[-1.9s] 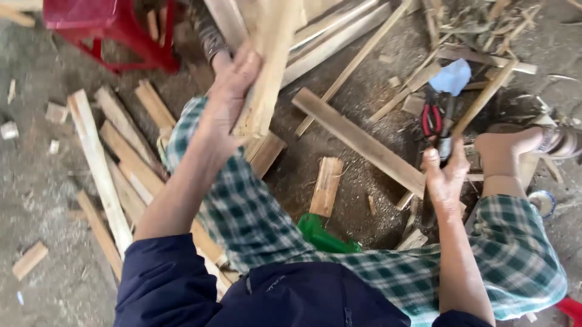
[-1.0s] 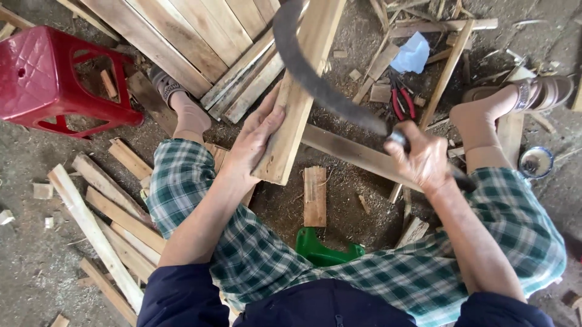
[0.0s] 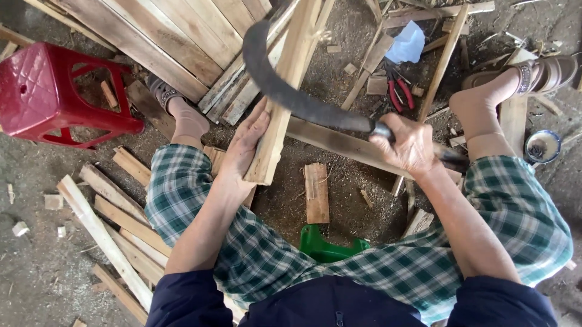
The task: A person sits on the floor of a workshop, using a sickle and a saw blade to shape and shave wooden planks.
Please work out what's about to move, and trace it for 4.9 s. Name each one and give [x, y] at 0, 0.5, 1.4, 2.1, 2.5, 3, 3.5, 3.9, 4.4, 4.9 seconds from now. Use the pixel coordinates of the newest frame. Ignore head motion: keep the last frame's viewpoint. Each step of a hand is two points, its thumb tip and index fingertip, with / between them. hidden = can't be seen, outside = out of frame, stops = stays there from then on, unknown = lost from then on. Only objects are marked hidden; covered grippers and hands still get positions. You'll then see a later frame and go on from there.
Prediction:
curved sickle with a long handle: [341, 119] [317, 153] [327, 134] [327, 154] [334, 139] [332, 136] [326, 154] [344, 119] [382, 108] [390, 91]
pale wooden plank: [289, 77] [276, 82] [280, 77] [284, 71] [270, 62] [278, 65] [282, 65] [296, 78] [271, 62] [194, 80]
left hand: [264, 117]/[273, 95] [247, 112]/[267, 114] [261, 110]/[267, 121] [261, 105]/[274, 87] [250, 104]/[259, 107] [262, 111]/[274, 110] [270, 115]/[284, 91] [274, 115]/[287, 95] [280, 111]/[261, 78] [208, 94]/[176, 77]
right hand: [370, 137]/[382, 127] [350, 162]/[358, 153] [359, 151]/[367, 141] [360, 164]/[368, 151] [363, 157]/[373, 140] [360, 152]/[371, 142] [358, 163]/[370, 149] [367, 145]/[377, 134] [388, 140]/[390, 138] [392, 124]/[386, 136]

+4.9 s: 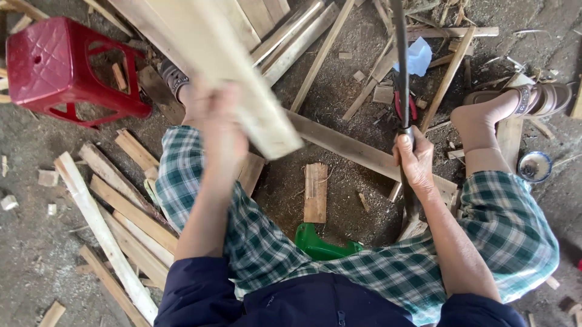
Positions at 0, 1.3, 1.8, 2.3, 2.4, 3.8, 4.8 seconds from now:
curved sickle with a long handle: [404, 100] [403, 96] [402, 93] [403, 104] [405, 102] [369, 129] [320, 190]
long golden-brown wooden plank: [144, 221] [144, 221] [138, 231] [51, 253] [22, 252] [314, 116] [322, 114]
left hand: [234, 79]/[204, 58] [175, 289]/[156, 296] [201, 251]/[198, 247] [130, 250]/[143, 226] [99, 246]/[129, 221] [305, 123]/[307, 126] [300, 124]/[311, 119]
right hand: [402, 132]/[394, 144] [398, 127]/[400, 139] [399, 126]/[403, 139] [401, 133]/[405, 143] [401, 131]/[405, 143] [376, 151]/[380, 141] [351, 200]/[344, 180]

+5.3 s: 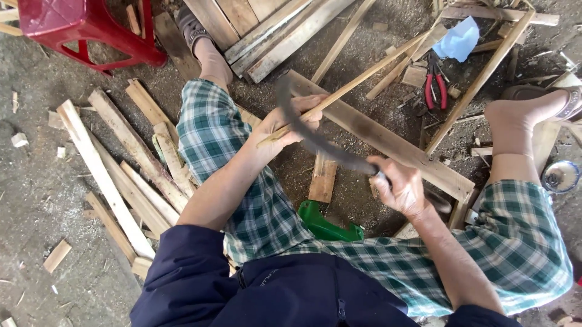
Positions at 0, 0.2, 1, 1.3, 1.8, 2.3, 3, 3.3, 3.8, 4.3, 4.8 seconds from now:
curved sickle with a long handle: [346, 159] [365, 131] [386, 117] [395, 112] [371, 121] [403, 105] [397, 120] [399, 114] [434, 101] [413, 100] [477, 98]
long golden-brown wooden plank: [346, 89] [343, 92] [350, 88] [349, 90] [347, 87] [345, 92] [359, 97] [370, 91] [362, 109] [330, 115] [327, 111]
left hand: [312, 133]/[319, 104] [316, 102]/[329, 98] [316, 104]/[329, 101] [316, 105]/[329, 102] [315, 103]/[328, 100] [315, 106]/[328, 103] [355, 93]/[364, 92] [362, 93]/[371, 81] [350, 113]/[361, 99] [316, 124]/[329, 108] [309, 132]/[320, 105]
right hand: [373, 175]/[369, 159] [387, 155]/[385, 141] [397, 141]/[396, 129] [398, 137]/[399, 124] [391, 144]/[388, 132] [403, 127]/[405, 117] [408, 139]/[407, 127] [407, 137]/[411, 131] [428, 128]/[431, 124] [424, 129]/[427, 117] [472, 115]/[470, 110]

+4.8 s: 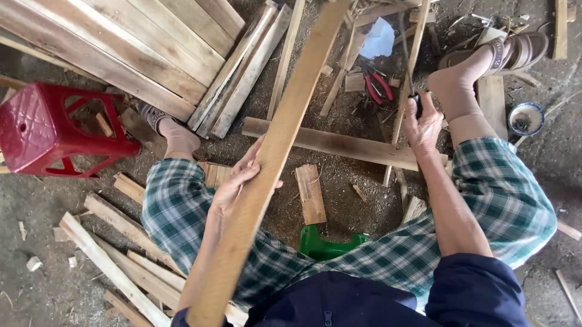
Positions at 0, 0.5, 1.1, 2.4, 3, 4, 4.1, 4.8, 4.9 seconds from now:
curved sickle with a long handle: [410, 80] [403, 75] [385, 88] [355, 107] [346, 119] [374, 95] [369, 97] [300, 179] [305, 182]
long golden-brown wooden plank: [280, 136] [274, 136] [257, 131] [268, 135] [256, 115] [294, 131] [283, 121] [271, 117] [273, 117]
left hand: [261, 164]/[267, 135] [260, 156]/[267, 112] [234, 105]/[273, 101] [258, 109]/[261, 95] [238, 70]/[220, 52] [289, 113]/[286, 103] [282, 94]/[286, 88] [264, 86]/[268, 82] [267, 88]/[271, 83]
right hand: [411, 97]/[410, 91] [400, 103]/[400, 97] [386, 110]/[384, 104] [364, 127]/[368, 120] [358, 137]/[366, 130] [379, 121]/[378, 118] [373, 123]/[374, 121] [325, 182]/[323, 172] [326, 181]/[325, 172]

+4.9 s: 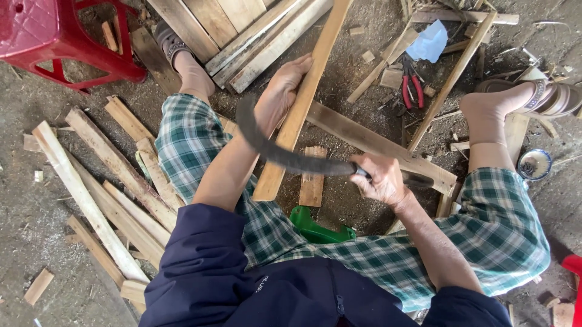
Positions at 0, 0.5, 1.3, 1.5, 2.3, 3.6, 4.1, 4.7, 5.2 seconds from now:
curved sickle with a long handle: [326, 166] [330, 158] [359, 108] [348, 134] [355, 127] [344, 143] [395, 97] [375, 111] [393, 95]
long golden-brown wooden plank: [306, 91] [308, 94] [310, 96] [312, 99] [317, 100] [306, 103] [315, 101] [313, 106] [314, 107]
left hand: [311, 58]/[314, 54] [314, 61]/[316, 56] [318, 71]/[318, 64] [322, 71]/[323, 62] [318, 81]/[322, 71] [306, 75]/[307, 65] [320, 86]/[327, 73] [313, 97]/[318, 84] [310, 103]/[317, 90]
right hand: [349, 171]/[348, 162] [356, 162]/[358, 155] [373, 138]/[380, 126] [369, 143]/[377, 132] [371, 144]/[381, 131] [372, 152]/[379, 136] [403, 127]/[407, 115] [396, 130]/[402, 116] [402, 121]/[411, 109]

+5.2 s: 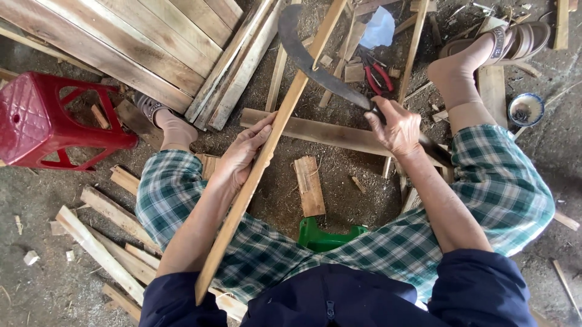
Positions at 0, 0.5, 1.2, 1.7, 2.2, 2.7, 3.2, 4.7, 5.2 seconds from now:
curved sickle with a long handle: [350, 94] [337, 111] [359, 82] [403, 65] [411, 68] [410, 65] [413, 59] [354, 114] [392, 35]
long golden-brown wooden plank: [276, 130] [276, 132] [276, 136] [273, 129] [296, 107] [294, 102] [292, 86] [283, 94] [289, 95]
left hand: [270, 128]/[274, 114] [268, 135]/[272, 119] [263, 151]/[266, 136] [266, 134]/[265, 119] [290, 127]/[296, 116] [287, 129]/[312, 122] [278, 143]/[306, 134] [237, 147]/[268, 196] [248, 158]/[283, 175]
right hand: [366, 116]/[372, 101] [359, 122]/[366, 109] [369, 109]/[375, 99] [400, 90]/[397, 91] [409, 88]/[398, 95] [408, 87]/[397, 95] [409, 87]/[399, 94] [386, 112]/[388, 84] [417, 76]/[429, 49]

